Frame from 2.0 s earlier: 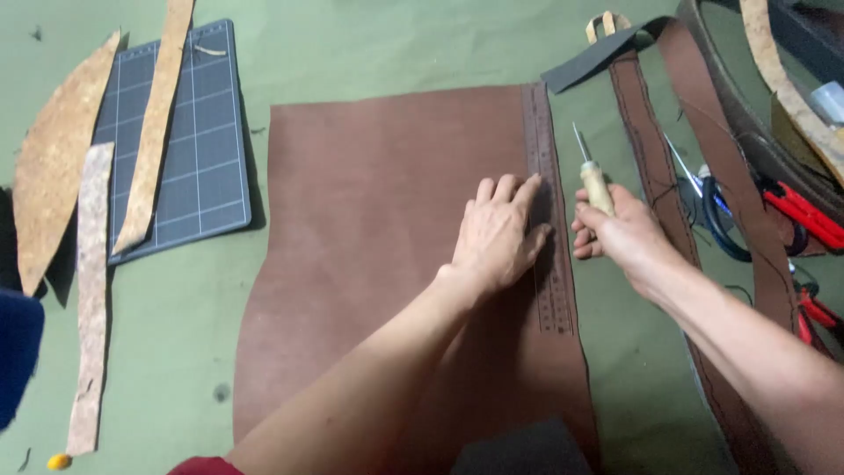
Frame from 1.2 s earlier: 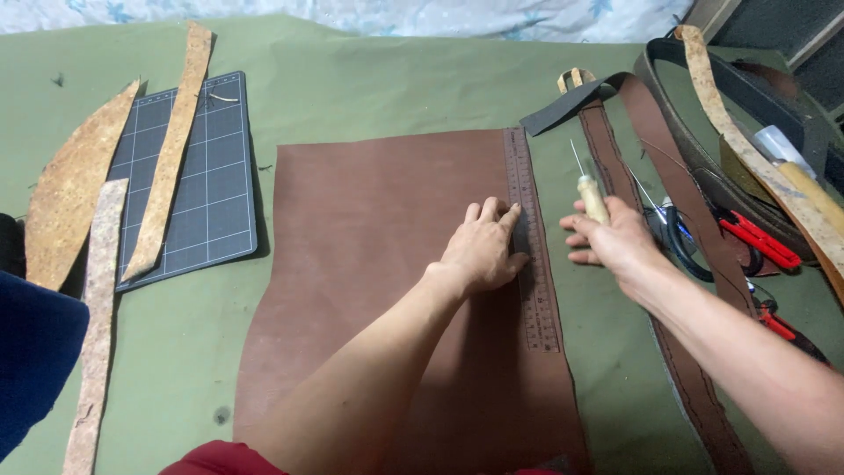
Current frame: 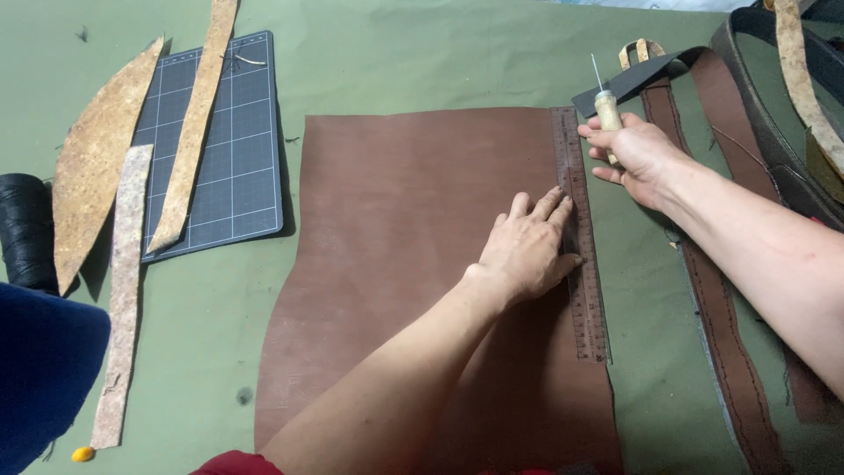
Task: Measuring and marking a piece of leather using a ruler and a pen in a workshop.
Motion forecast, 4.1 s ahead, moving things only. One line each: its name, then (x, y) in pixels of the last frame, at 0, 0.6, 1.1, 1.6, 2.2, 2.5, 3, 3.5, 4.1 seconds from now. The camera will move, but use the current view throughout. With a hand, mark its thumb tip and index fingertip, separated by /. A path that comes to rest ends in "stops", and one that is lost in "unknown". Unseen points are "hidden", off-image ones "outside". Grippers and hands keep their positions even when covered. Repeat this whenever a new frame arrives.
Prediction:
wooden-handled awl: (607, 107) (614, 112) (621, 193) (661, 221) (652, 229) (646, 226) (634, 221) (614, 150) (612, 149)
right hand: (587, 137)/(592, 123) (589, 135)/(597, 126) (607, 222)/(631, 197) (645, 233)/(636, 220) (633, 246)/(628, 230) (628, 245)/(624, 229) (620, 246)/(627, 222) (594, 165)/(614, 157) (588, 167)/(610, 154)

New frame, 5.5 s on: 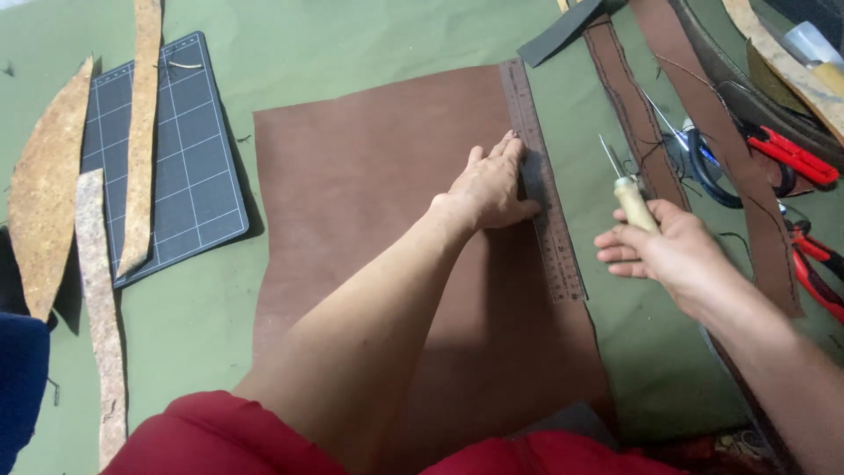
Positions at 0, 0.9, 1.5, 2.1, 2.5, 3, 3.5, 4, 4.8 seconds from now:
wooden-handled awl: (629, 195) (608, 207) (567, 234) (564, 245) (618, 227) (631, 240) (610, 239) (611, 241) (620, 245)
left hand: (535, 212)/(521, 161) (534, 210)/(519, 166) (540, 213)/(531, 142) stops
right hand: (610, 229)/(617, 215) (596, 229)/(591, 227) (568, 267)/(581, 261) (572, 280)/(568, 271) (601, 251)/(593, 253) (613, 259)/(602, 258) (596, 269)/(588, 263) (596, 261)/(589, 260) (604, 267)/(591, 265)

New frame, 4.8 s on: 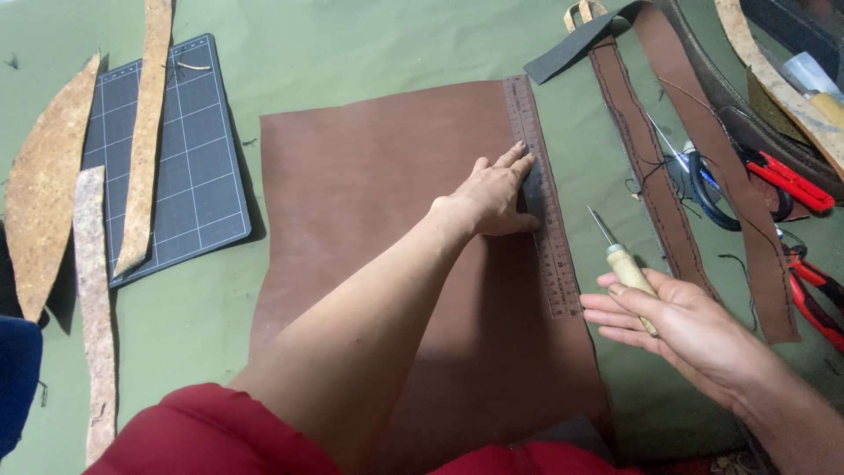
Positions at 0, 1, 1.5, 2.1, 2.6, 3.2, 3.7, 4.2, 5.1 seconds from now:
wooden-handled awl: (624, 264) (611, 267) (643, 259) (634, 262) (594, 276) (590, 278) (627, 177) (582, 87) (555, 67)
left hand: (537, 228)/(531, 155) (535, 228)/(531, 156) (536, 230)/(530, 152) (536, 228)/(529, 151) (538, 229)/(530, 151) (534, 235)/(525, 129) (535, 234)/(523, 136) (534, 235)/(525, 131) (538, 232)/(526, 126)
right hand: (609, 285)/(594, 281) (601, 294)/(590, 284) (636, 279)/(618, 276) (627, 284)/(609, 281) (593, 312)/(586, 287) (593, 314)/(585, 293) (621, 211)/(606, 192) (572, 94)/(576, 87) (556, 73)/(557, 60)

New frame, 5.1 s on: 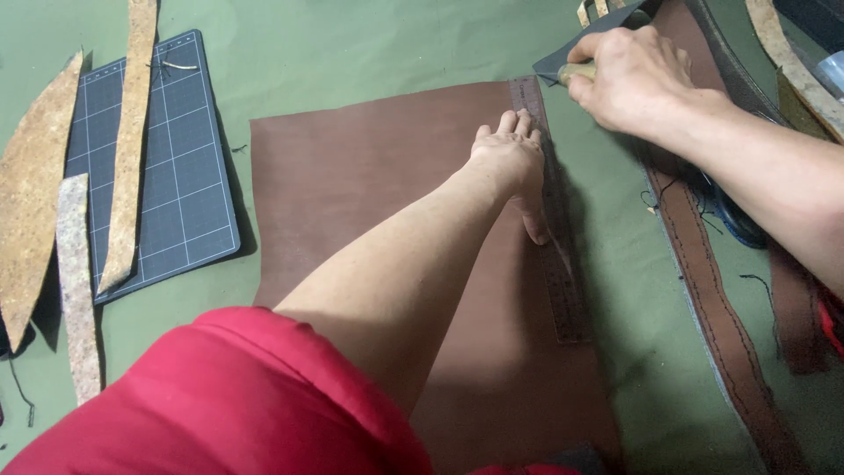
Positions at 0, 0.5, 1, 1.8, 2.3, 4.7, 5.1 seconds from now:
wooden-handled awl: (570, 74) (586, 72) (603, 60) (778, 99) (694, 125) stops
blue and white pen: (734, 191) (734, 191) (734, 191) (734, 191) (764, 225) hidden (816, 40)
left hand: (546, 250)/(535, 132) (557, 201)/(538, 110) (556, 205)/(534, 84) stops
right hand: (570, 78)/(572, 62) (578, 73)/(584, 57) (593, 62)/(599, 50) (770, 128)/(776, 81) (810, 249)/(804, 241) unknown

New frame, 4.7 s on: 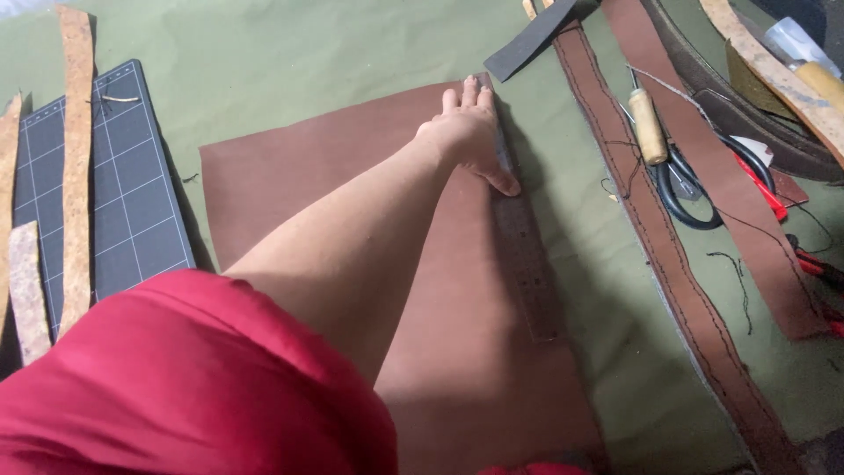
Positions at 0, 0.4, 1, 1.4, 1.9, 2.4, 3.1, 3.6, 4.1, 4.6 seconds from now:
blue and white pen: hidden (747, 12) (524, 57) (515, 65) (514, 64) (513, 66) (509, 78) (512, 83) (513, 74) (527, 102)

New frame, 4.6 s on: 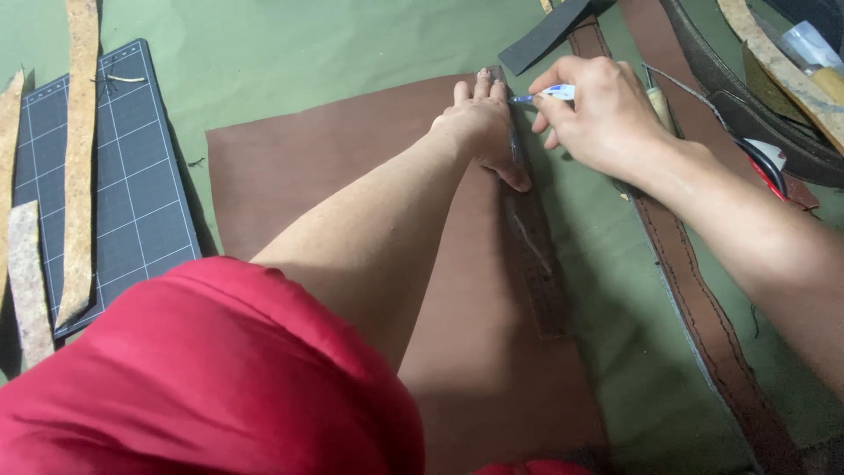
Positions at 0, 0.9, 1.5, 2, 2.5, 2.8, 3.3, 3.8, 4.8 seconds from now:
blue and white pen: (546, 94) (533, 60) (557, 113) (579, 178) (588, 131) (540, 58) (529, 60) (534, 72) (581, 161)
right hand: (542, 98)/(535, 103) (530, 60)/(524, 66) (554, 115)/(541, 121) (578, 184)/(563, 183) (588, 130)/(571, 133) (540, 58)/(532, 60) (529, 60)/(521, 63) (533, 74)/(524, 76) (576, 165)/(567, 169)

